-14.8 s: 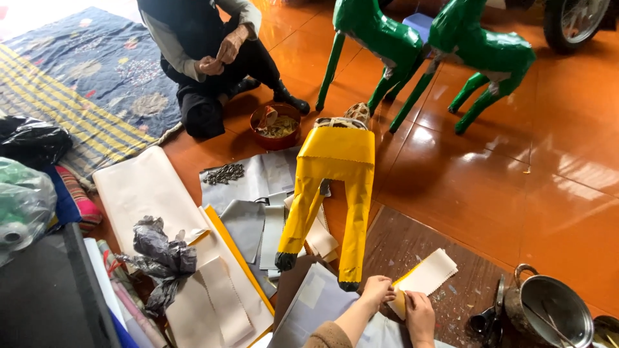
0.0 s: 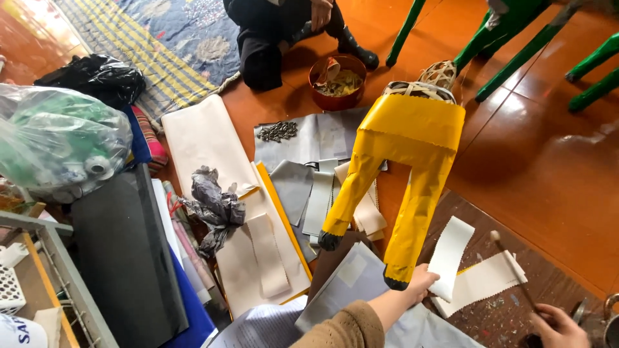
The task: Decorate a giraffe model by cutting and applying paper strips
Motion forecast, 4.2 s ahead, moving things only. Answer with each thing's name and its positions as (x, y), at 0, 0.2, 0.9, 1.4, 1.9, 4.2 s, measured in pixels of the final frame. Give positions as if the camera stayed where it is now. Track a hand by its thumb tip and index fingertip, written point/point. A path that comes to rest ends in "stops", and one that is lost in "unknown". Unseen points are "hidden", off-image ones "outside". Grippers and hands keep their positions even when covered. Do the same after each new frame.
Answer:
wooden glue stick with pale tip: (516, 275) (493, 280) (487, 289) (487, 279) (523, 267) (532, 280)
left hand: (438, 277)/(439, 272) (438, 277)/(438, 270) (437, 276)/(438, 269) (437, 271)/(440, 263) stops
right hand: (522, 313)/(527, 307) (508, 314)/(512, 311) (498, 321)/(500, 318) (496, 310)/(499, 306) (518, 307)/(518, 298) (519, 303)/(511, 298)

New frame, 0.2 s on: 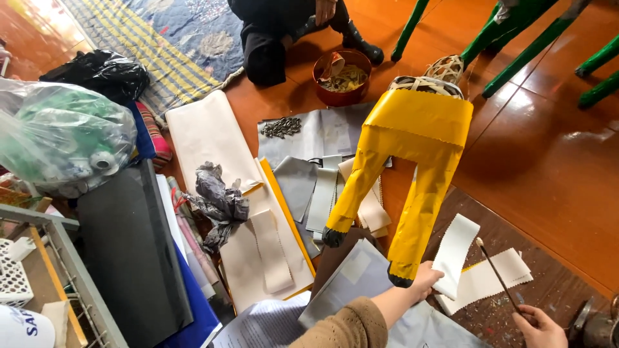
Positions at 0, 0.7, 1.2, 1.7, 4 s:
wooden glue stick with pale tip: (499, 278) (493, 287) (493, 277) (530, 265) (539, 279)
right hand: (514, 312)/(518, 309) (503, 319)/(505, 317) (501, 308)/(505, 305) (524, 305)/(525, 297) (525, 301)/(516, 296)

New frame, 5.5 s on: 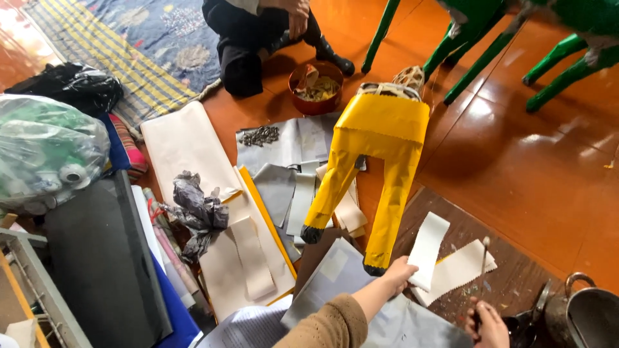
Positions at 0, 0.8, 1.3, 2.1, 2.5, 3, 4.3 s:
wooden glue stick with pale tip: (482, 276) (491, 266) (487, 269) (484, 271) (481, 268) (482, 268) (481, 258)
right hand: (478, 301)/(472, 297) (488, 293)/(484, 293) (483, 294)/(476, 292) (480, 298)/(473, 297) (479, 293)/(472, 293) (478, 295)/(471, 293) (478, 287)/(470, 283)

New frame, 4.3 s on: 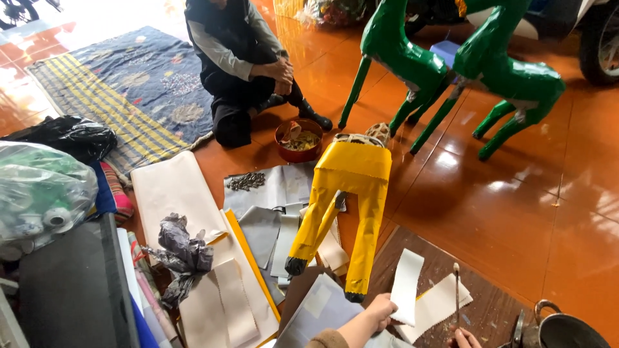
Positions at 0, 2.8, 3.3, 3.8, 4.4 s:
wooden glue stick with pale tip: (458, 300) hidden (455, 307) (450, 311) (463, 299)

